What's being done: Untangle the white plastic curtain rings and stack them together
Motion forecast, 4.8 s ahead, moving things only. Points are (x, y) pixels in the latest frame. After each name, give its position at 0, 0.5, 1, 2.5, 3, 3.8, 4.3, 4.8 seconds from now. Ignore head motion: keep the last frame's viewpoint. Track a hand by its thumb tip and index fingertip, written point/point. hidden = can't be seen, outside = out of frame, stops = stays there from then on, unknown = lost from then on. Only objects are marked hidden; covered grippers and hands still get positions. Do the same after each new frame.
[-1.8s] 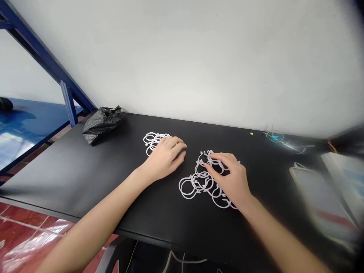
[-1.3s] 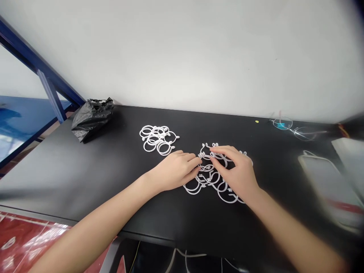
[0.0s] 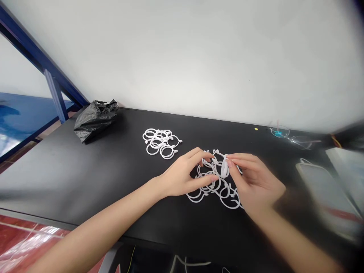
white plastic curtain ring: (225, 168) (208, 168) (201, 172) (174, 146) hidden hidden hidden hidden
white plastic curtain ring: (220, 158) (220, 158) (220, 158) (220, 158) (220, 159) (212, 162) (205, 166) (202, 173)
left hand: (216, 179)/(215, 160) (215, 179)/(223, 164) (212, 174)/(211, 166) (186, 140)/(183, 145) (201, 165)/(194, 170) (218, 172)/(220, 161) (217, 177)/(214, 161) (212, 177)/(211, 169)
right hand: (229, 165)/(230, 164) (219, 172)/(222, 164) (211, 180)/(207, 180) (230, 158)/(227, 151) (216, 160)/(215, 156) (214, 176)/(210, 179) (215, 172)/(213, 166) (215, 177)/(210, 173)

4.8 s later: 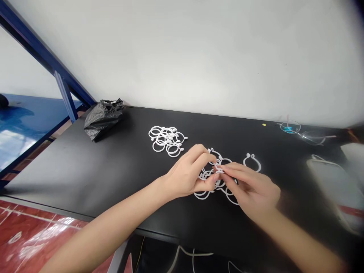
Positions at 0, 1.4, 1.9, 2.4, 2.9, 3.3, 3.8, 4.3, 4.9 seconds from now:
white plastic curtain ring: hidden (227, 166) (227, 166) (227, 166) (222, 172) (210, 162) (208, 161) (208, 161) (176, 148)
left hand: (219, 174)/(218, 165) (182, 136)/(178, 134) (200, 153)/(203, 153) (208, 166)/(208, 168) (227, 189)/(223, 157) (217, 170)/(217, 155) (218, 170)/(216, 158) (219, 172)/(218, 152) (177, 142)/(181, 139)
right hand: (222, 173)/(218, 169) (227, 158)/(228, 150) (228, 160)/(225, 145) (228, 159)/(223, 147) (224, 167)/(225, 166) (223, 168)/(222, 161) (224, 167)/(220, 165) (222, 168)/(222, 158) (235, 155)/(239, 151)

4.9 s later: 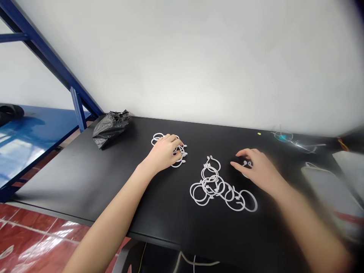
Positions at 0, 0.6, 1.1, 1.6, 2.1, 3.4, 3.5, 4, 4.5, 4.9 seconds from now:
white plastic curtain ring: (248, 168) (242, 170) (236, 178) (219, 171) (206, 167) (183, 147) (174, 141) (171, 142) hidden hidden
white plastic curtain ring: (214, 165) (214, 165) (214, 165) (214, 165) (214, 165) (214, 165) (214, 165) (214, 164) (218, 166) (225, 161)
left hand: (178, 150)/(182, 147) (205, 165)/(200, 170) (209, 171)/(206, 177) (230, 190)/(220, 161) (223, 180)/(217, 168) (192, 144)/(189, 141) (181, 137)/(178, 135) (176, 140)/(177, 140) (182, 141)/(181, 141) (220, 188)/(211, 185)
right hand: (232, 162)/(237, 159) (237, 166)/(239, 161) (228, 169)/(232, 165) (231, 164)/(234, 165) (222, 176)/(222, 168) (225, 165)/(224, 159) (225, 163)/(222, 158) (219, 166)/(216, 166) (224, 165)/(224, 166) (230, 158)/(232, 163)

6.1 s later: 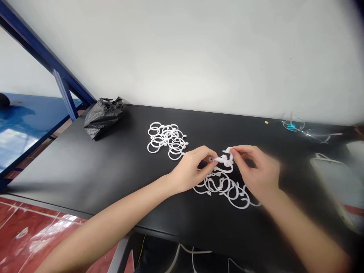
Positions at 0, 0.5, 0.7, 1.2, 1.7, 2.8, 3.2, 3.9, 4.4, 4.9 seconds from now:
white plastic curtain ring: (230, 155) (230, 155) (235, 152) (226, 161) (236, 152) (233, 151) (230, 159) (221, 159) (219, 162) (226, 160)
white plastic curtain ring: (225, 165) (222, 156) (227, 158) (218, 161) (214, 169) (216, 166) (213, 156) stops
white plastic curtain ring: (217, 160) (208, 165) (203, 173) (206, 175) (204, 173) (202, 163) stops
left hand: (217, 163)/(218, 162) (209, 158)/(214, 159) (211, 160)/(216, 161) (218, 167)/(225, 156) (216, 163)/(219, 161) (207, 159)/(214, 163) (210, 152)/(214, 149) (225, 172)/(226, 153) (220, 172)/(223, 155) (220, 166)/(226, 165)
right hand: (233, 151)/(232, 151) (237, 152)/(235, 151) (241, 148)/(241, 146) (230, 158)/(232, 158) (244, 148)/(244, 147) (240, 149)/(240, 148) (232, 152)/(233, 153) (223, 167)/(220, 152) (219, 171)/(219, 156) (224, 164)/(226, 166)

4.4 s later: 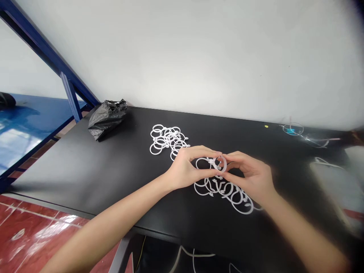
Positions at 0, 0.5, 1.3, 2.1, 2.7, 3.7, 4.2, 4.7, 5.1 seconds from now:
white plastic curtain ring: (221, 165) (227, 163) (225, 163) (218, 156) (230, 172) (226, 166) (226, 165) (170, 135) hidden
left hand: (222, 174)/(225, 158) (222, 168)/(227, 168) (218, 164)/(216, 163) (207, 152)/(205, 156) (219, 169)/(216, 176) (214, 163)/(211, 174) (212, 163)/(212, 172) (176, 130)/(172, 138) (201, 148)/(193, 155)
right hand: (221, 173)/(221, 159) (225, 166)/(228, 168) (229, 158)/(221, 156) (225, 167)/(221, 150) (223, 177)/(221, 165) (225, 168)/(218, 161) (224, 170)/(218, 159) (237, 150)/(232, 142) (218, 165)/(215, 163)

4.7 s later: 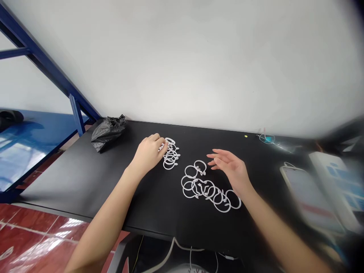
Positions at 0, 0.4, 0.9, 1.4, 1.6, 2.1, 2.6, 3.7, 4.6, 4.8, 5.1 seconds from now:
white plastic curtain ring: (200, 167) (200, 166) (201, 162) (193, 164) (194, 165) (173, 145) (165, 142) (164, 137) stops
white plastic curtain ring: (191, 172) (191, 172) (191, 172) (191, 172) (191, 172) (191, 172) (191, 172) (199, 174) (203, 163) (204, 164) (200, 165)
left hand: (167, 142)/(164, 148) (186, 156)/(180, 162) (199, 172)/(201, 163) (196, 168)/(197, 160) (199, 171)/(198, 161) (179, 146)/(175, 142) (170, 141)/(167, 142) (190, 168)/(192, 169) (199, 174)/(202, 174) (202, 174)/(208, 165) (205, 168)/(205, 159)
right hand: (214, 157)/(212, 151) (202, 171)/(200, 168) (205, 168)/(202, 168) (203, 176)/(201, 167) (203, 175)/(202, 171) (204, 173)/(203, 159) (204, 171)/(202, 166) (202, 175)/(197, 169) (205, 168)/(201, 168) (206, 169)/(202, 168) (203, 170)/(200, 170)

